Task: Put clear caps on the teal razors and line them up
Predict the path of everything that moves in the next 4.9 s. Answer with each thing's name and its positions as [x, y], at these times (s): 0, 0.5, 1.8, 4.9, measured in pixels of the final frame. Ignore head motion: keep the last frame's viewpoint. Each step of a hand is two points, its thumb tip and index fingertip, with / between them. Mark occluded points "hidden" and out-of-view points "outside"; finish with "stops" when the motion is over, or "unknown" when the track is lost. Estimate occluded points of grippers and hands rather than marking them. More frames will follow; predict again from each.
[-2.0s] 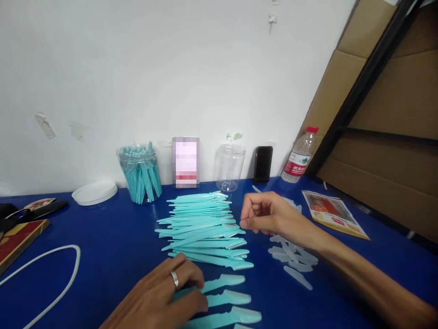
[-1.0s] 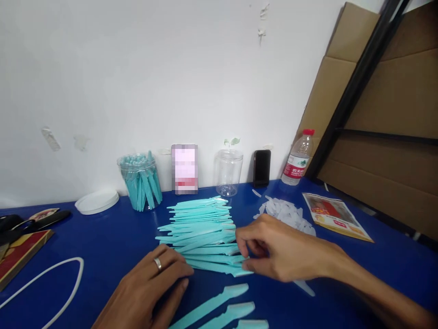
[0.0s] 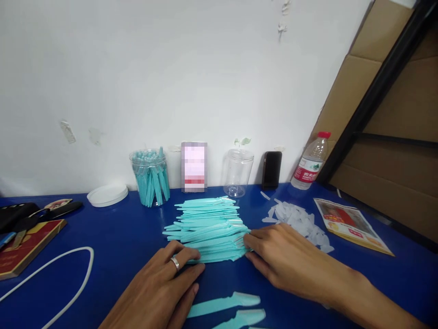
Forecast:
clear razor cap: hidden hidden [261, 219] [242, 231]
left hand: [199, 284]/[209, 265] [194, 279]/[207, 256] [195, 272]/[191, 283] unknown
right hand: [254, 250]/[258, 257] [251, 245]/[258, 256] [276, 227]/[271, 229] [247, 232]/[249, 229]

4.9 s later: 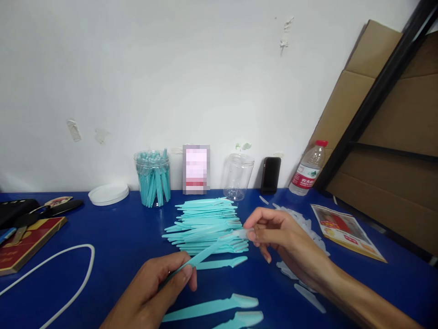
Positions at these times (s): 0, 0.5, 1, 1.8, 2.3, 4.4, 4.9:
teal razor: hidden [205, 260] [206, 267] [210, 279] [212, 285] [216, 298] [216, 298]
clear razor cap: [242, 234] [240, 243] [235, 259] [237, 274] [236, 279] [244, 282] [244, 282]
right hand: [247, 234]/[249, 232] [243, 244]/[243, 240] [240, 261]/[242, 257] [248, 277]/[241, 278] [254, 288]/[248, 293] [265, 221]/[264, 224] [247, 230]/[247, 236]

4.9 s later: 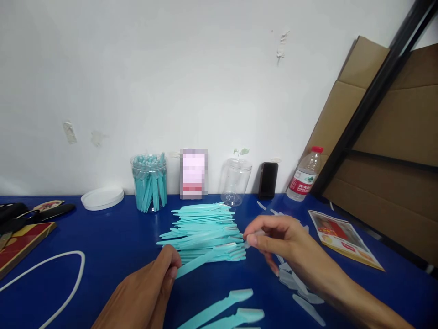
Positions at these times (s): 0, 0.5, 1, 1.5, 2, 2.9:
teal razor: hidden [202, 260] [202, 263] [207, 275] [206, 277] [208, 287]
clear razor cap: [255, 236] [244, 238] [248, 237] [237, 261] [235, 271] [237, 277]
right hand: [245, 238]/[245, 244] [244, 244]/[243, 240] [248, 240]/[246, 239] [237, 269]/[236, 261] [232, 271]/[232, 274] [240, 278]/[229, 283]

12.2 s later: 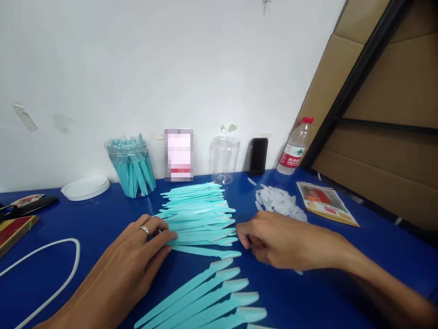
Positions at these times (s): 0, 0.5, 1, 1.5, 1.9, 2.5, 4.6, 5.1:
teal razor: hidden hidden hidden hidden [188, 233] [186, 234] [187, 248] [196, 252]
clear razor cap: hidden hidden hidden [246, 219] [235, 202] [225, 215] [213, 237] [225, 237]
left hand: [173, 247]/[179, 240] [173, 251]/[176, 245] [174, 252]/[175, 248] [171, 249]/[174, 250] [162, 241]/[160, 252] [163, 239]/[161, 251] [173, 262]/[175, 256] [177, 264]/[181, 256]
right hand: [267, 251]/[254, 254] [266, 254]/[249, 263] [259, 243]/[239, 243] [251, 221]/[237, 216] [236, 201]/[247, 202] [224, 221]/[224, 217] [216, 239]/[215, 234] [227, 247]/[226, 237]

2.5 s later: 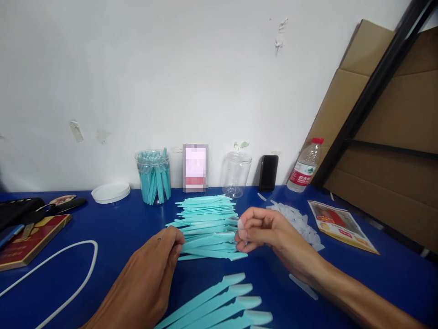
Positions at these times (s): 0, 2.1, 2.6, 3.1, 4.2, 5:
teal razor: [204, 242] [206, 256] [213, 261] [209, 263] [209, 286] [205, 274]
clear razor cap: [241, 228] [230, 247] [241, 249] [238, 257] [236, 273] [231, 263]
left hand: [185, 245]/[180, 256] [192, 268]/[193, 263] [195, 271]/[199, 264] [197, 268]/[203, 264] [190, 294]/[206, 291] [194, 281]/[197, 285]
right hand: [241, 233]/[240, 229] [234, 250]/[232, 245] [243, 259]/[241, 249] [238, 250]/[242, 255] [241, 283]/[242, 277] [242, 264]/[240, 267]

